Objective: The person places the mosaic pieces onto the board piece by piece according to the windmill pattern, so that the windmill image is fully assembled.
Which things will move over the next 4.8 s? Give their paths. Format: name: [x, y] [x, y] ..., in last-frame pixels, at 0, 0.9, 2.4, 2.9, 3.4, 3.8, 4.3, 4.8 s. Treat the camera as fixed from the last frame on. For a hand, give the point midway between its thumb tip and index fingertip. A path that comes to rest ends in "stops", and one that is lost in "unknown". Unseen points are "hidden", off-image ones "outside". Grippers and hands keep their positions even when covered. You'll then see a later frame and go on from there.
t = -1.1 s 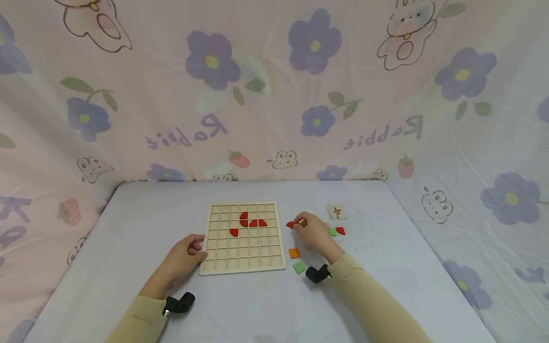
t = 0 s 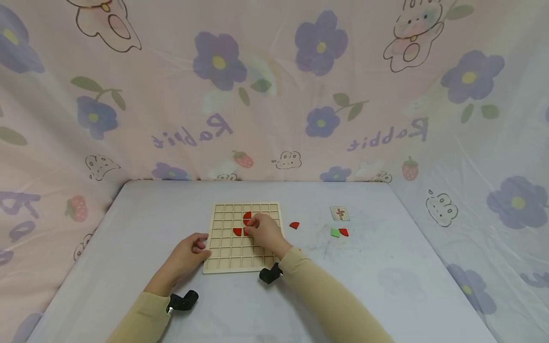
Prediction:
red quarter-circle mosaic piece: [294, 225] [294, 225] [293, 225] [294, 225] [295, 224] [294, 225] [296, 226] [272, 225]
right hand: [248, 230] [247, 231] [297, 222] [296, 225] [296, 226] [298, 227] [299, 226] [275, 227]

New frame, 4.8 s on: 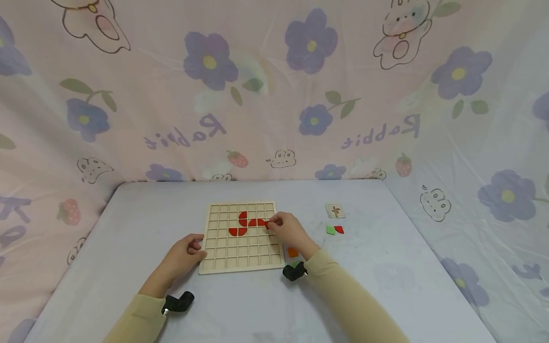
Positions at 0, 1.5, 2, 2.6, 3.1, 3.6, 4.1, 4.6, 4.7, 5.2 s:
red quarter-circle mosaic piece: [268, 224] [251, 231] stops
red quarter-circle mosaic piece: [340, 230] [340, 230] [340, 230] [339, 229] [338, 228] [338, 227] [339, 228] [340, 228] [340, 228] [319, 223]
right hand: [270, 226] [254, 233] [271, 223] [327, 220] [343, 224] [341, 229] [341, 231] [343, 232] [343, 231] [318, 227]

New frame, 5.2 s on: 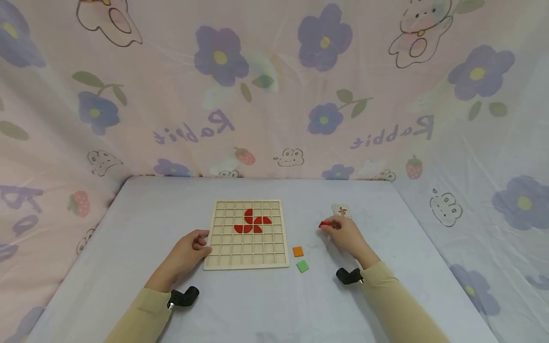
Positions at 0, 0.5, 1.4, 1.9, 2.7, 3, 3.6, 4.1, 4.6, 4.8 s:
red quarter-circle mosaic piece: [325, 224] [271, 232] [257, 237] stops
right hand: [325, 228] [274, 236] [262, 239] [262, 240] [287, 230] [302, 239] [336, 231] [339, 235] [340, 236] [335, 233]

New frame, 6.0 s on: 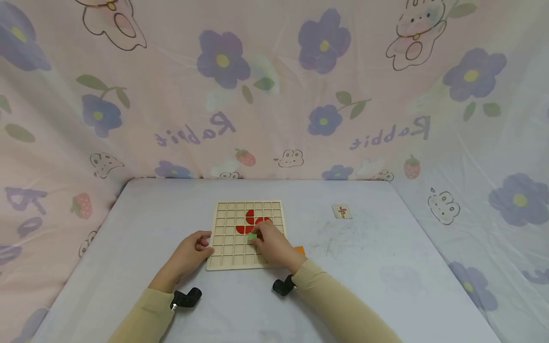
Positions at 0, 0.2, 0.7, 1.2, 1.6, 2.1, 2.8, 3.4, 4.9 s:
orange square mosaic piece: [300, 251] [300, 251] [300, 251] [300, 251] [300, 251] [300, 251] [299, 251] [299, 250] [252, 248]
right hand: [253, 240] [251, 242] [249, 241] [250, 241] [261, 235] [296, 239] [304, 249] [303, 253] [255, 251]

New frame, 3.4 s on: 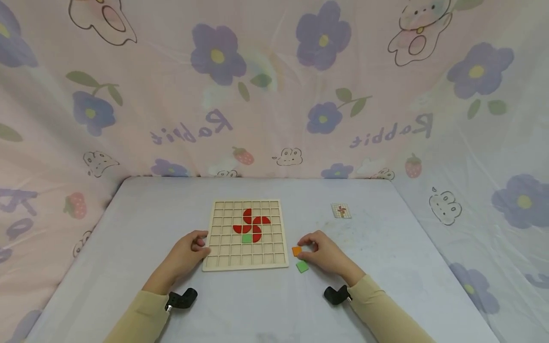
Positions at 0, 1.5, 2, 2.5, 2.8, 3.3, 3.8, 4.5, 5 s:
orange square mosaic piece: [297, 251] [249, 249] stops
right hand: [301, 253] [252, 252] [248, 252] [247, 251] [246, 251] [276, 240] [301, 255] [305, 268] [304, 267]

